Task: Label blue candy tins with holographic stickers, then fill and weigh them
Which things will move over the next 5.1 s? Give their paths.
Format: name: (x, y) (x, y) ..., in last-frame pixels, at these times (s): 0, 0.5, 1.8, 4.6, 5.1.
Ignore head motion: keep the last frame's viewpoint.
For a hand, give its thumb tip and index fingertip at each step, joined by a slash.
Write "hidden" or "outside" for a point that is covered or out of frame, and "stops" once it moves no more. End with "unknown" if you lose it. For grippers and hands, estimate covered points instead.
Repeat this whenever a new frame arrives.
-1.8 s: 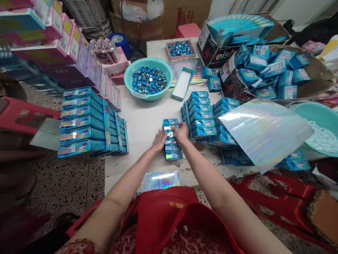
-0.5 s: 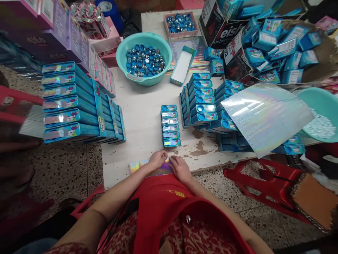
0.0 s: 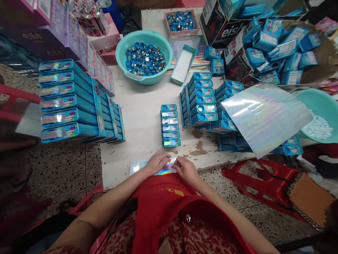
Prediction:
tray of blue candy tins: (203, 99) (203, 99) (203, 99) (201, 99) (195, 108)
tray of blue candy tins: (185, 109) (185, 109) (185, 109) (185, 108) (180, 114)
holographic sticker strip: (173, 162) (165, 113) (165, 106) hidden hidden
left hand: (170, 161)/(171, 160) (161, 117)/(161, 115) (158, 107)/(161, 104) (184, 75)/(191, 84) unknown
right hand: (174, 164)/(175, 167) (167, 114)/(168, 116) (168, 107)/(169, 109) (181, 125)/(192, 121) unknown

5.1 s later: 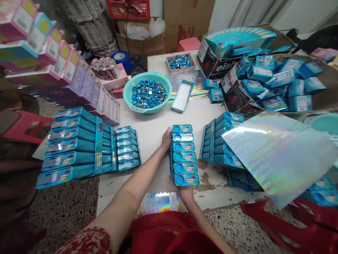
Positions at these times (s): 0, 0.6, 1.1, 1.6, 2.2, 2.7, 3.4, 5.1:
tray of blue candy tins: (193, 141) (185, 154) stops
tray of blue candy tins: (179, 147) (170, 160) stops
small holographic sticker sheet: (160, 204) (160, 205) (153, 205) (154, 207) (154, 228) (154, 228) (149, 216) (154, 216)
holographic sticker strip: hidden hidden hidden (169, 200) (182, 187) (183, 178) stops

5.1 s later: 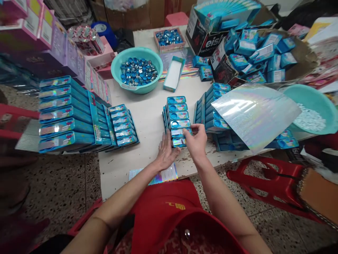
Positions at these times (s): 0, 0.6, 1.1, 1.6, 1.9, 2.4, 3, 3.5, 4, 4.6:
small holographic sticker sheet: (155, 175) (149, 180) (149, 179) (154, 177) (154, 177) (154, 177) (148, 178) (148, 179) (153, 178) (153, 178)
holographic sticker strip: hidden hidden (158, 171) (172, 152) (175, 126) (178, 126) (181, 126) (181, 126) hidden hidden
holographic sticker strip: hidden hidden hidden hidden hidden hidden hidden (155, 172) (168, 152) (175, 120)
left hand: (177, 145)/(170, 131) (154, 168)/(155, 170) (153, 166)/(155, 167) (166, 154)/(167, 157) (168, 125)/(169, 123) (169, 140)/(167, 129) (149, 169)/(150, 171) (149, 167)/(151, 169) (161, 154)/(162, 156) (166, 118)/(165, 119)
right hand: (185, 129)/(191, 127) (160, 172)/(157, 165) (160, 173)/(160, 174) (176, 151)/(175, 153) (180, 123)/(181, 125) (187, 120)/(191, 119) (156, 174)/(152, 167) (156, 171)/(156, 173) (173, 150)/(172, 151) (179, 115)/(187, 112)

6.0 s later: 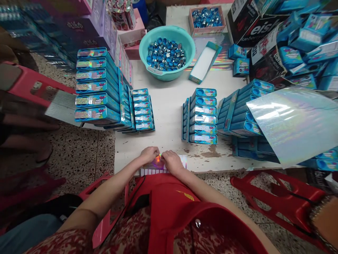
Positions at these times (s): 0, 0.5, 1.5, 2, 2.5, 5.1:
small holographic sticker sheet: (161, 165) (165, 163) (165, 163) (159, 165) (159, 165) (166, 160)
holographic sticker strip: (160, 157) (184, 132) (204, 100) (204, 100) (204, 100) hidden
left hand: (157, 153)/(159, 155) (182, 133)/(182, 136) (186, 123)/(184, 119) (153, 156)/(153, 157) (153, 152)/(154, 154) (153, 152)/(158, 149)
right hand: (163, 158)/(162, 159) (194, 129)/(193, 131) (222, 98)/(227, 93) (160, 159)/(158, 152) (160, 160)/(159, 161) unknown

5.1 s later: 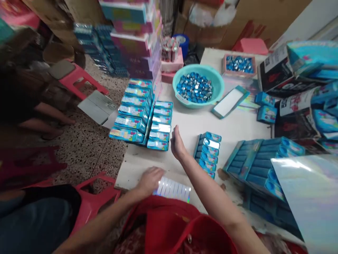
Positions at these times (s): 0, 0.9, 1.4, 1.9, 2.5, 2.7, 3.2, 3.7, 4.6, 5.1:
small holographic sticker sheet: (171, 189) (163, 191) (166, 191) (166, 191) (166, 191) (166, 192) (165, 190) (165, 191) (173, 196) (164, 194)
holographic sticker strip: hidden (157, 181) (179, 179) (203, 171) (203, 172) (204, 172) (204, 172) (204, 172) hidden hidden
left hand: (162, 178)/(167, 176) (156, 175)/(157, 178) (180, 182)/(177, 185) (200, 170)/(201, 168) (194, 182)/(190, 169) (164, 182)/(162, 180) (154, 178)/(156, 174) (166, 175)/(166, 175) (196, 162)/(196, 157) (156, 182)/(155, 179)

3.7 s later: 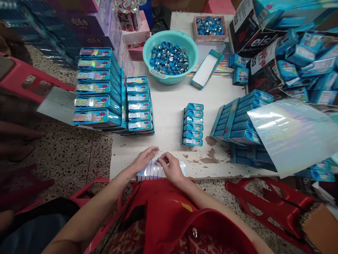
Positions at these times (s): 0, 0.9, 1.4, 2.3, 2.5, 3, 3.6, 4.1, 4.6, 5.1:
small holographic sticker sheet: (160, 169) (168, 170) (159, 171) (161, 171) (161, 170) (160, 169) (171, 165) (171, 165) (160, 168) (158, 170)
holographic sticker strip: hidden hidden hidden hidden (144, 164) (147, 166) (191, 128) (192, 126) (194, 128) (194, 128)
left hand: (156, 154)/(157, 154) (183, 134)/(182, 130) (150, 164)/(148, 162) (142, 161)/(142, 157) (140, 161)/(141, 157) (144, 156)/(145, 155) (187, 126)/(188, 125) (190, 132)/(187, 125) (143, 160)/(141, 159) (142, 161)/(141, 160)
right hand: (159, 159)/(160, 162) (197, 132)/(203, 133) (175, 152)/(174, 149) (145, 164)/(145, 157) (147, 169)/(144, 162) (149, 163)/(149, 164) (197, 126)/(198, 127) (198, 124)/(203, 123) (155, 157)/(153, 155) (145, 166)/(140, 162)

